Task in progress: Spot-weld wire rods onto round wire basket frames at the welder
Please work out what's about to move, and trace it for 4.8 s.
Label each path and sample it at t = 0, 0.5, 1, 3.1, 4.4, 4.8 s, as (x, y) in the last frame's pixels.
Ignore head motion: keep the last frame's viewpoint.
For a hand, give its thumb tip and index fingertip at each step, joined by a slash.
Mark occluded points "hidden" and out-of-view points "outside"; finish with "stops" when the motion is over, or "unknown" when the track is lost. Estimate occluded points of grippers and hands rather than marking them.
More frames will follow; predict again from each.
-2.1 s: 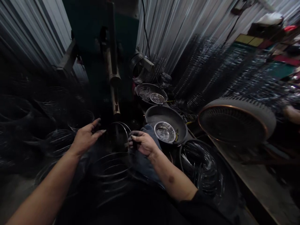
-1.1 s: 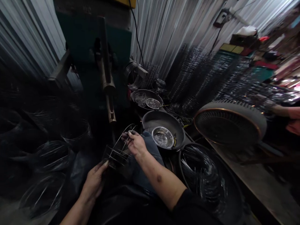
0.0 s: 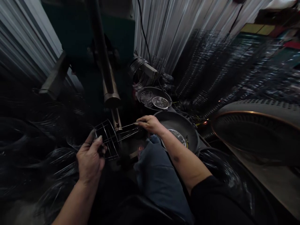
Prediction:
round wire basket frame: (111, 137) (114, 131) (117, 130) (116, 186) (129, 194) (125, 187)
left hand: (103, 136)/(96, 130) (109, 128)/(103, 124) (109, 127)/(103, 124) (109, 166)/(100, 149) (111, 184)/(109, 166) (110, 174)/(109, 160)
right hand: (134, 124)/(134, 124) (135, 117)/(136, 118) (140, 115)/(139, 115) unknown

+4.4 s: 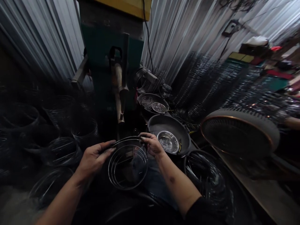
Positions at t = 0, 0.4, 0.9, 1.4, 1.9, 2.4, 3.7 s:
round wire basket frame: (128, 163) (125, 160) (124, 160) (123, 157) (126, 152) (126, 155) (130, 160)
left hand: (116, 150)/(114, 142) (115, 146)/(114, 138) (114, 143)/(113, 135) (110, 135)/(115, 127) (113, 131)/(117, 123) (116, 123)/(117, 124) (117, 117)/(118, 118)
right hand: (141, 140)/(140, 136) (136, 140)/(134, 137) (137, 138)/(135, 135) (136, 131)/(132, 127) (136, 127)/(132, 125) (135, 121)/(132, 123) (133, 117)/(132, 118)

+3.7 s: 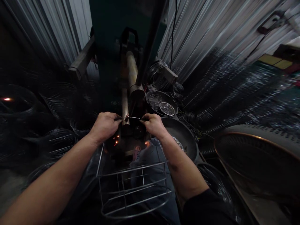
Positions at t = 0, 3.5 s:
round wire basket frame: (134, 178) (142, 171)
left hand: (122, 120)/(123, 120) (135, 149)/(133, 144)
right hand: (141, 121)/(140, 122) (196, 144)/(197, 144)

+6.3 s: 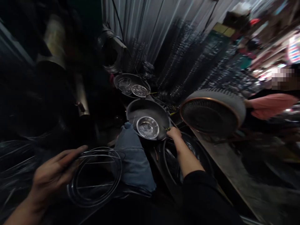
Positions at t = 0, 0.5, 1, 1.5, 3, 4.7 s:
round wire basket frame: (95, 176) (93, 178) (70, 183) (74, 175) (86, 169) (76, 168)
left hand: (81, 161)/(86, 148) (79, 159)/(84, 147) (57, 155)/(53, 143) (60, 138)/(61, 132) (63, 112)/(69, 112) (38, 125)/(46, 124)
right hand: (166, 133)/(168, 131) (110, 161)/(111, 147) (98, 140)/(93, 140) (95, 127)/(92, 128) (87, 107)/(92, 109) (81, 108)/(90, 109)

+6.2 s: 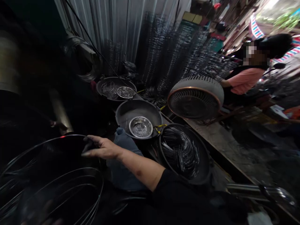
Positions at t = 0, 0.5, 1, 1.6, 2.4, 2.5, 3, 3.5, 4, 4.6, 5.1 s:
round wire basket frame: (54, 184) (64, 176) (71, 169) (51, 181) (39, 160) (35, 159) (31, 160) (26, 158) (23, 176) (37, 196) (49, 180)
short metal rod piece: hidden hidden hidden (68, 163) (54, 139) (51, 135) (51, 133) hidden hidden hidden hidden

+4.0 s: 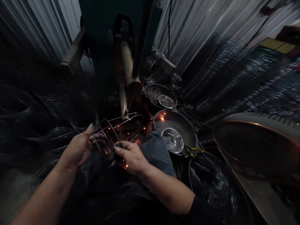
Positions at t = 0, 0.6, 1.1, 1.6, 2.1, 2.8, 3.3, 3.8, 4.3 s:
round wire basket frame: (110, 134) (104, 151) (113, 145) (122, 139) (114, 144) (109, 138) (126, 152) (125, 139) (113, 127)
short metal rod piece: hidden hidden hidden (179, 140) (172, 157) (132, 128) (129, 138) (133, 134) (129, 124)
left hand: (95, 125)/(102, 132) (97, 189)/(103, 178) unknown
right hand: (114, 147)/(113, 149) (141, 126)/(141, 125) (166, 137)/(167, 138) (179, 141)/(180, 139) (172, 156)/(175, 158) (132, 131)/(134, 133) (130, 139)/(131, 141) (134, 134)/(134, 136) (129, 125)/(130, 126)

